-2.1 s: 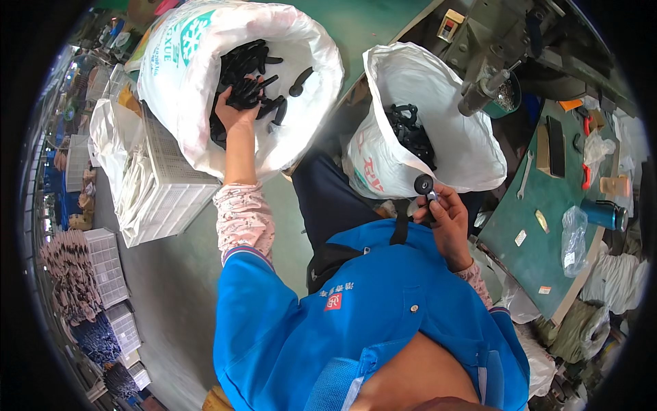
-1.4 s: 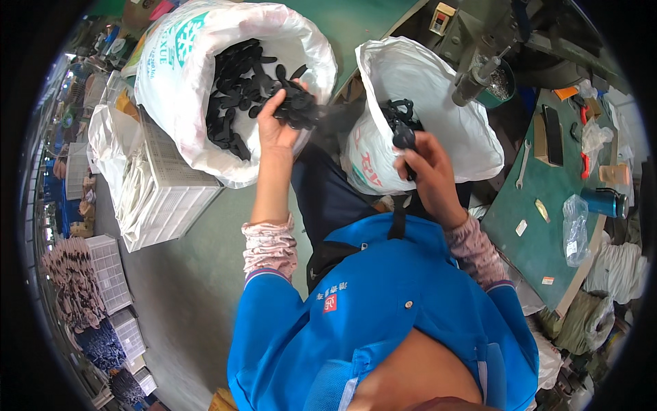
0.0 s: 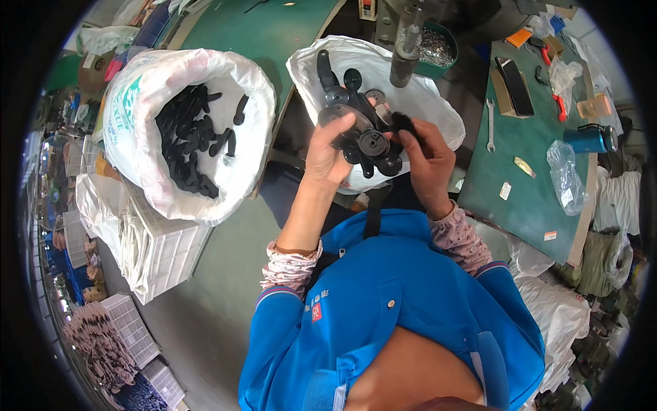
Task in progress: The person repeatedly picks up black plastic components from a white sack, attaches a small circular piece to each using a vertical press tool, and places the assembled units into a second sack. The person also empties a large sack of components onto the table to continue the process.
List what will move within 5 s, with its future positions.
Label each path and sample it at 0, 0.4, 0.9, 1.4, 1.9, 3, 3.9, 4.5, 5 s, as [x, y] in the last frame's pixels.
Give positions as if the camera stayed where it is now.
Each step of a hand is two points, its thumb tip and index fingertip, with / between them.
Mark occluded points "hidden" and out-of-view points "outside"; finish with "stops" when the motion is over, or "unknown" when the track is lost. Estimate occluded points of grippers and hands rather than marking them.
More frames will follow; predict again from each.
handful of black plastic components: [359, 128] [376, 129] [383, 135] [384, 151] [382, 156] [386, 162] [366, 128] stops
black plastic lever component: [406, 128] [421, 125] [439, 37] [414, 42] hidden hidden hidden hidden hidden
black plastic lever component: hidden hidden hidden hidden hidden hidden [417, 143] [428, 57] [423, 34]
left hand: [350, 115]/[352, 90] [382, 130]/[377, 97] [389, 139]/[389, 106] [391, 156]/[399, 126] [391, 156]/[395, 122] [394, 159]/[408, 133] [350, 109]/[348, 99] [341, 112]/[348, 103] [346, 106]/[348, 95]
right hand: [402, 136]/[403, 122] [427, 114]/[412, 98] [450, 31]/[436, 14] [419, 96]/[414, 77] [425, 105]/[421, 94] [416, 125]/[396, 99] [417, 137]/[398, 121] [442, 62]/[429, 38] [419, 14]/[408, 13]

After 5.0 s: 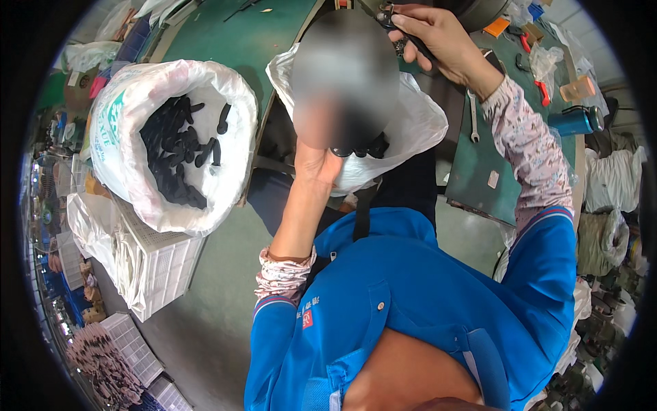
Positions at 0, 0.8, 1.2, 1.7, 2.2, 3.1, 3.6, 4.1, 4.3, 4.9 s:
handful of black plastic components: [347, 132] [354, 126] [364, 127] [358, 130] [354, 126] [368, 157] [351, 127] [355, 118] [356, 132] [362, 143]
black plastic lever component: hidden [415, 109] [404, 117] [399, 14] [395, 23] hidden hidden hidden hidden hidden
black plastic lever component: hidden hidden hidden hidden hidden [408, 88] [399, 35] hidden hidden hidden
black plastic lever component: hidden hidden hidden hidden hidden hidden hidden [368, 100] [371, 100] [385, 112]
left hand: [327, 106]/[328, 95] [338, 110]/[343, 106] [367, 123]/[360, 109] [351, 121]/[347, 97] [344, 117]/[343, 92] [375, 124]/[380, 117] [348, 117]/[333, 83] [356, 110]/[344, 87] [362, 116]/[366, 106] [388, 130]/[377, 119]
right hand: [395, 10]/[385, 9] [419, 98]/[407, 87] [404, 108]/[388, 99] outside [402, 50]/[391, 51] [413, 81]/[399, 58] outside/[387, 6] [379, 118]/[377, 118] [377, 123]/[381, 114] [402, 119]/[386, 108]

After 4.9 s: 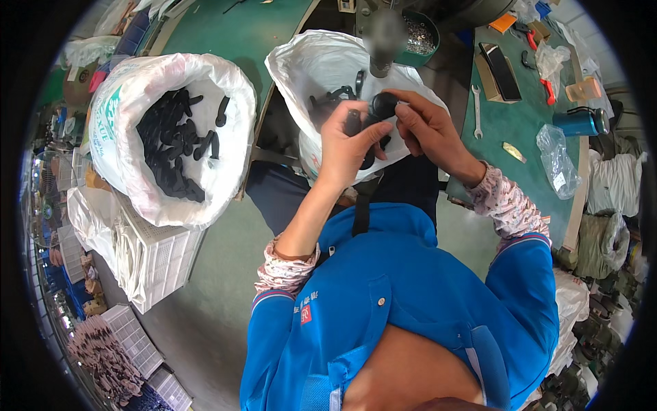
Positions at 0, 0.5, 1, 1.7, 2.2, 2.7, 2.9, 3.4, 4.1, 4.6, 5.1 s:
handful of black plastic components: [360, 137] [359, 146] [360, 149] [334, 146] [321, 156] hidden hidden hidden hidden hidden hidden
handful of black plastic components: hidden hidden hidden hidden hidden hidden hidden [204, 142] [208, 108] [224, 95] [219, 124]
black plastic lever component: [385, 106] [396, 6] [399, 29] [380, 137] [367, 102] hidden hidden hidden hidden hidden hidden
black plastic lever component: hidden hidden hidden hidden hidden [361, 157] [363, 166] [366, 166] [366, 169] [377, 177] [383, 170]
left hand: [387, 124]/[376, 112] [363, 110]/[373, 106] [366, 118]/[370, 109] [351, 141]/[359, 140] [302, 115]/[312, 103] [232, 125]/[198, 108] [227, 152]/[197, 125] [211, 155]/[202, 137] [216, 111]/[208, 107] [232, 101]/[206, 82] [227, 121]/[217, 119]
right hand: [402, 114]/[385, 101] outside [413, 24]/[405, 22] [405, 127]/[398, 135] [388, 116]/[383, 94] [364, 174]/[362, 168] [366, 182]/[365, 177] [368, 184]/[368, 181] [367, 186]/[367, 177] [379, 189]/[380, 177] [383, 181]/[385, 169]

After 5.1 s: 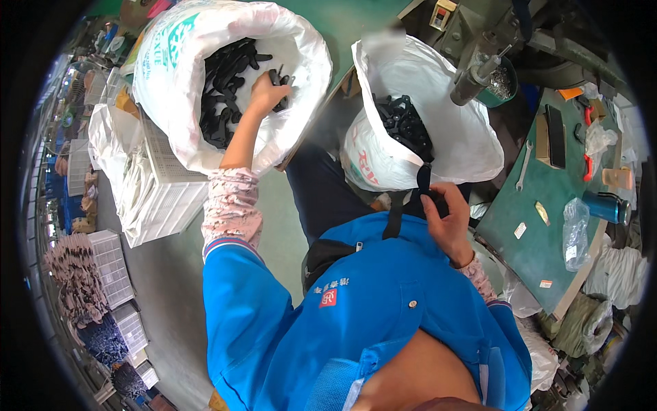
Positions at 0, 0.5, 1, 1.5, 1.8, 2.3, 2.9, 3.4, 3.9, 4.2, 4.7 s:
handful of black plastic components: [278, 88] [374, 125] [411, 147] [419, 122] [416, 118] [417, 130] [416, 130] [411, 117] [421, 131] hidden hidden
black plastic lever component: [429, 189] [444, 129] [496, 95] [496, 50] [489, 70] hidden hidden hidden hidden hidden hidden
black plastic lever component: hidden hidden hidden hidden hidden hidden hidden [432, 135] [440, 135] [493, 79] [489, 56]
left hand: [288, 87]/[277, 83] [377, 126]/[396, 120] [427, 131]/[436, 127] [419, 101]/[422, 89] [421, 102]/[419, 88] [417, 102]/[427, 104] [412, 100]/[426, 99] [402, 89]/[418, 84] [417, 108]/[449, 115] [433, 118]/[463, 129] [434, 128]/[450, 129]
right hand: [426, 200]/[431, 189] [451, 128]/[433, 110] [509, 95]/[499, 77] [507, 35]/[500, 48] [482, 100]/[473, 91] [471, 153]/[462, 132] [516, 30]/[505, 40] [453, 139]/[449, 130] [456, 154]/[436, 134] [505, 89]/[502, 58] [506, 63]/[497, 51]

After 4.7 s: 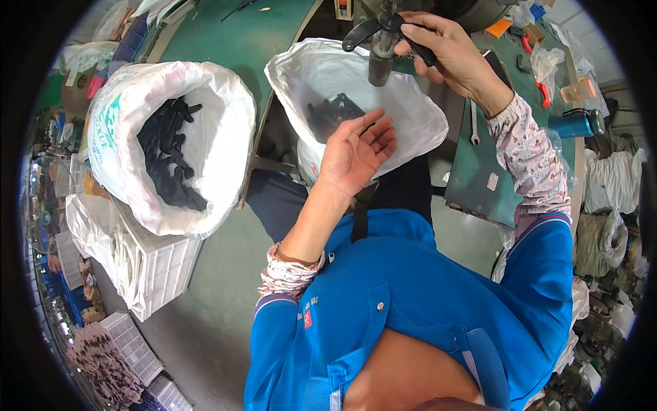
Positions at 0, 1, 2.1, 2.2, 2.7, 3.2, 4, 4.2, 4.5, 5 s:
large white printed sack: [171, 146] [171, 146] [171, 146] [171, 146] [168, 143] [173, 135] [177, 134] [176, 135] [166, 147] [211, 142]
black plastic lever component: [390, 27] [377, 157] [333, 147] [333, 146] hidden hidden hidden hidden hidden hidden
left hand: [362, 119]/[381, 112] [361, 153]/[372, 151] [307, 149]/[314, 146] [308, 150]/[314, 146] [186, 164]/[149, 160] [153, 169]/[144, 151] [186, 168]/[176, 150] [183, 171]/[174, 154] [189, 192]/[180, 171] [141, 208]/[143, 200]
right hand: [407, 26]/[398, 18] [397, 155]/[390, 160] [362, 160]/[346, 148] [362, 161]/[346, 149] [311, 170]/[303, 161] [255, 159]/[262, 165] [270, 155]/[276, 163] [268, 151]/[280, 160] [195, 68]/[207, 79] [158, 51]/[172, 53]

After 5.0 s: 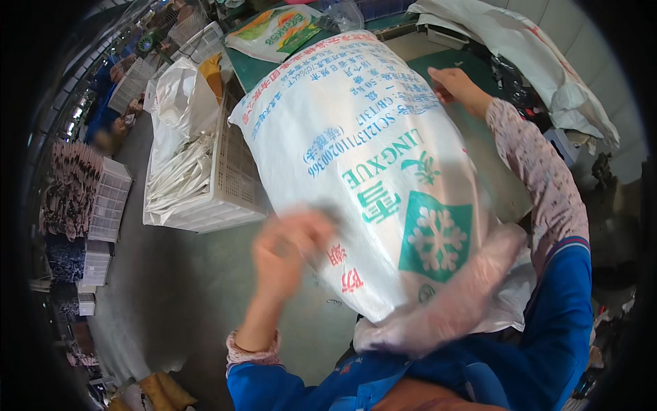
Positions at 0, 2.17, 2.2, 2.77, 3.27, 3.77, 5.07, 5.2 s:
large white printed sack: [370, 185] hidden hidden [351, 112] [392, 186] [384, 177] [342, 132] [340, 129]
black plastic lever component: hidden [427, 283] [427, 283] [427, 283] [427, 283] [436, 268] [478, 180] [479, 163]

